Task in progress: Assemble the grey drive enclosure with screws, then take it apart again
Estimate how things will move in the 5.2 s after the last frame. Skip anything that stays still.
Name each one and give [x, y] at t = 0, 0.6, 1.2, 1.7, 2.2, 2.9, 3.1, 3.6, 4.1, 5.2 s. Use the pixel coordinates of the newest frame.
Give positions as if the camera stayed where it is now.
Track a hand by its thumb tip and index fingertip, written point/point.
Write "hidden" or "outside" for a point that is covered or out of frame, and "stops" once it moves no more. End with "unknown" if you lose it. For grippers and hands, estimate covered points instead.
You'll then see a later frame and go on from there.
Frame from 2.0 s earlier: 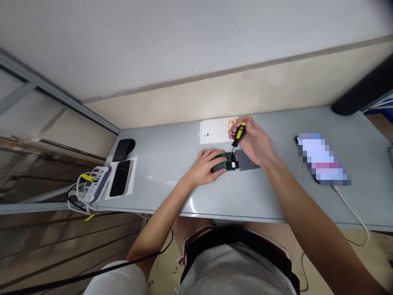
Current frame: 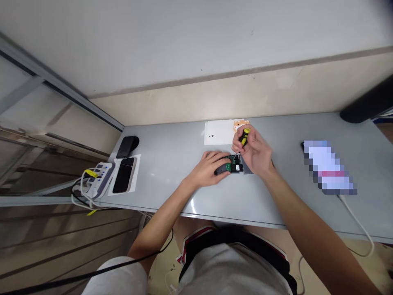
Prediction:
left hand: [230, 172]/[231, 165] [229, 172]/[231, 166] [229, 172]/[231, 166] [229, 172]/[231, 166] [229, 172]/[231, 166] [229, 172]/[231, 166] [229, 172]/[231, 166] [229, 172]/[231, 166] [229, 172]/[231, 166] [224, 164]/[224, 166]

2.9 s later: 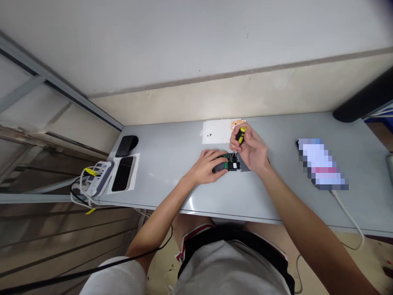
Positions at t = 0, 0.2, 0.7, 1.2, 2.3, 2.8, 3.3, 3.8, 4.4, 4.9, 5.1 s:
black and yellow screwdriver: [239, 139] [241, 138] [239, 138] [239, 139] [239, 139] [229, 146] [242, 137] [248, 134] [262, 129] stops
small black screw: hidden hidden hidden hidden hidden hidden hidden [222, 158] [226, 145] [229, 136] [229, 135]
left hand: [227, 170]/[229, 164] [227, 170]/[229, 164] [227, 170]/[229, 164] [227, 170]/[228, 164] [222, 162]/[221, 164] [212, 151]/[213, 153] [222, 161]/[223, 153] [220, 159]/[220, 157] [228, 134]/[231, 136] [226, 139]/[228, 139] [230, 163]/[230, 151]
right hand: [244, 126]/[237, 136] [245, 127]/[239, 136] [245, 128]/[238, 136] [245, 128]/[237, 137] [249, 125]/[240, 134] [233, 134]/[226, 143] [254, 120]/[244, 131] [264, 113]/[254, 127] [284, 107]/[270, 119] [286, 104]/[274, 119] [283, 106]/[273, 117]

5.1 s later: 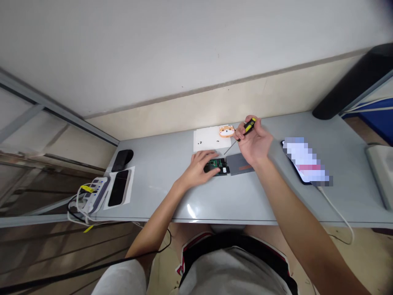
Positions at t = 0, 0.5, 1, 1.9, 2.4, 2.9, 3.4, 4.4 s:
black and yellow screwdriver: [242, 134] [239, 138] [242, 137] [245, 138] [246, 139] [247, 139] [249, 139] [237, 140]
green circuit board: [220, 166] [215, 165] [213, 160] [220, 186] stops
left hand: [219, 168]/[219, 156] [216, 173]/[217, 156] [220, 169]/[217, 148] [205, 183]/[208, 171] [195, 174]/[196, 163] [192, 173]/[196, 162] [189, 173]/[195, 161] [200, 160]/[206, 158]
right hand: [257, 112]/[249, 123] [251, 123]/[246, 128] [253, 123]/[249, 127] [256, 124]/[253, 128] [254, 126]/[252, 129] [256, 126]/[254, 130] [259, 128]/[257, 131] [247, 120]/[242, 134]

